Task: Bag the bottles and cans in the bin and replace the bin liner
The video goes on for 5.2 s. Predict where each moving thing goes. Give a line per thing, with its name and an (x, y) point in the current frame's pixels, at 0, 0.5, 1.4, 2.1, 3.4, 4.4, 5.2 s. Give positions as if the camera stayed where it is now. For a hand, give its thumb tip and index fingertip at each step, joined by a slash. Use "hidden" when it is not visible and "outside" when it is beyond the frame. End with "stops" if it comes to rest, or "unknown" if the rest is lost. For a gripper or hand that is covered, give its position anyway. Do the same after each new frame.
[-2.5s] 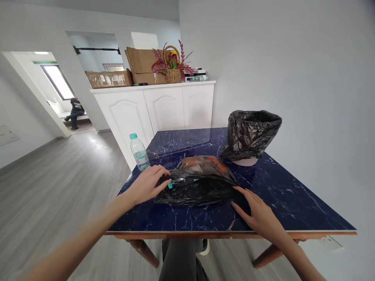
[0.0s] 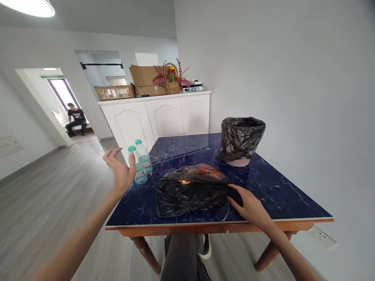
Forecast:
orange soda can: (186, 180) (189, 178) (168, 175) (130, 186) stops
orange soda can: (209, 172) (209, 172) (209, 172) (209, 172) (204, 176) (153, 168) (151, 172)
black plastic bag: (193, 191) (198, 190) (196, 196) (196, 196) (199, 198) (196, 198) (197, 202)
left hand: (135, 156)/(125, 150) (188, 181)/(187, 178) (163, 181)/(158, 164) (136, 182)/(125, 175) (190, 185)/(189, 178) (185, 188)/(186, 184) (185, 189)/(185, 187)
right hand: (230, 197)/(228, 186) (230, 197)/(228, 186) (231, 197)/(228, 186) (231, 198)/(229, 186) (208, 184)/(202, 169) (156, 176)/(155, 161) (148, 181)/(150, 164)

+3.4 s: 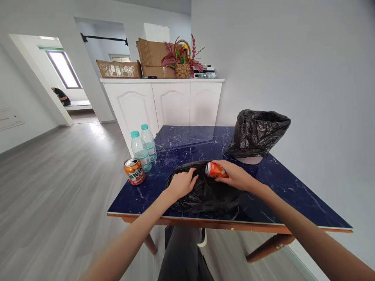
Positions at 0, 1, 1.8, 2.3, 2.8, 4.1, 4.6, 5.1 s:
orange soda can: (216, 170) (159, 156) stops
black plastic bag: (205, 192) (202, 191) (203, 196) (202, 193) (206, 192) (212, 182) (205, 204) (219, 198)
left hand: (197, 177)/(196, 170) (191, 180)/(192, 175) stops
right hand: (217, 178)/(212, 162) (161, 164)/(160, 149) (152, 168)/(154, 151) (172, 162)/(173, 147) (226, 178)/(224, 164) (215, 221)/(212, 216) (224, 174)/(221, 173) (229, 173)/(227, 172)

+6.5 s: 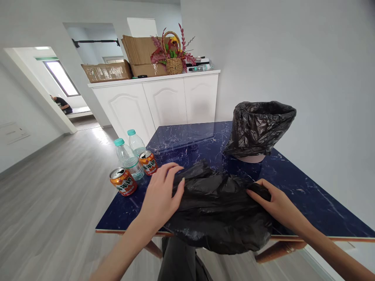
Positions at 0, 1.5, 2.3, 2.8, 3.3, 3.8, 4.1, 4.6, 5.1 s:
black plastic bag: (217, 209) (220, 191) (220, 211) (213, 204) (213, 203) (207, 200) (206, 194) stops
left hand: (182, 179)/(183, 168) (194, 224)/(216, 215) (200, 235)/(207, 205) (198, 179)/(198, 168) (181, 251)/(207, 227) (162, 194)/(171, 196) (172, 179)/(184, 157) (198, 184)/(198, 172) (206, 189)/(207, 175)
right hand: (247, 189)/(254, 194) (260, 176)/(261, 180) (248, 209)/(244, 178) (230, 192)/(228, 176) (230, 193)/(232, 178) (252, 221)/(240, 207) (241, 189)/(240, 176) (214, 192)/(210, 178) (218, 192)/(212, 177)

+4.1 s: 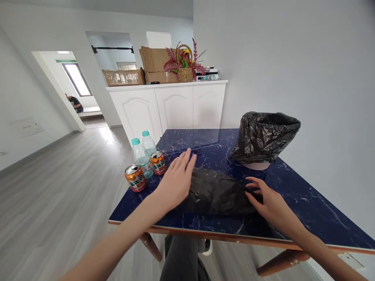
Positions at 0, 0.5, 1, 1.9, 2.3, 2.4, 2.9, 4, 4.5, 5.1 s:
black plastic bag: (214, 193) (213, 193) (213, 192) (209, 196) (213, 198) (206, 203) (202, 227) (220, 198) (218, 208) (227, 201)
left hand: (184, 177)/(196, 158) (205, 185)/(205, 174) (213, 189)/(214, 176) (167, 219)/(172, 197) (149, 220)/(155, 203) (142, 224)/(149, 208) (155, 222)/(144, 208) (214, 204)/(223, 190) (205, 232)/(208, 211) (201, 194)/(216, 183)
right hand: (248, 191)/(246, 179) (220, 193)/(216, 180) (224, 193)/(219, 179) (254, 189)/(252, 180) (162, 241)/(161, 203) (165, 235)/(153, 213) (199, 238)/(198, 212) (218, 205)/(221, 184) (245, 219)/(238, 224) (205, 205)/(202, 187)

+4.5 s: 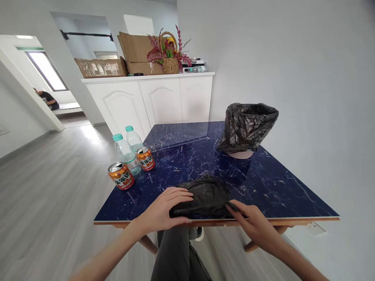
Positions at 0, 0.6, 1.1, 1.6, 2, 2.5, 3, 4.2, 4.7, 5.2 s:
black plastic bag: (203, 199) (211, 192) (210, 188) (259, 175) (265, 177) (262, 172) stops
small bin with black liner: (247, 130) (247, 130) (247, 130) (247, 130) (247, 130) (247, 130) (247, 130) (237, 132) (204, 159) (203, 159)
left hand: (191, 223)/(195, 203) (187, 187)/(201, 175) (177, 183)/(178, 177) (178, 185)/(179, 180) (179, 184)/(179, 181) (178, 186)/(180, 182) (176, 187)/(179, 184) (174, 194)/(176, 188) (173, 191)/(174, 184) (171, 190)/(173, 184)
right hand: (229, 207)/(223, 212) (192, 197)/(190, 181) (198, 193)/(193, 180) (247, 178)/(237, 168) (253, 182)/(254, 169) (256, 180)/(251, 169) (259, 190)/(247, 181) (240, 120)/(241, 119) (220, 147)/(218, 144) (242, 171)/(239, 172)

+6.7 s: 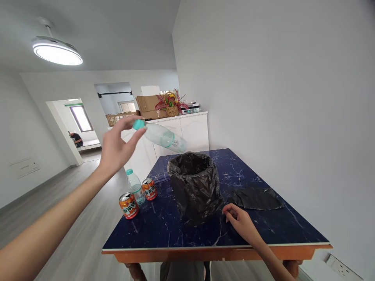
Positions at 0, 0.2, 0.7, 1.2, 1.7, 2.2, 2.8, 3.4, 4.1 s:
clear plastic bottle with teal cap: (162, 137) (181, 157) (187, 169) hidden hidden hidden hidden hidden hidden
clear plastic bottle with teal cap: (135, 188) (135, 188) (135, 188) (135, 188) (129, 180) (179, 150) (190, 172) stops
orange soda can: (149, 189) (149, 189) (149, 189) (149, 189) (149, 189) (149, 189) (149, 189) (149, 178) (182, 169)
left hand: (146, 128)/(142, 119) (178, 147)/(177, 138) (188, 170)/(188, 168) (145, 159)/(140, 156) (132, 168)/(130, 167) (170, 139)/(170, 134) (153, 150)/(158, 149) (150, 174)/(147, 167) (149, 168)/(148, 165)

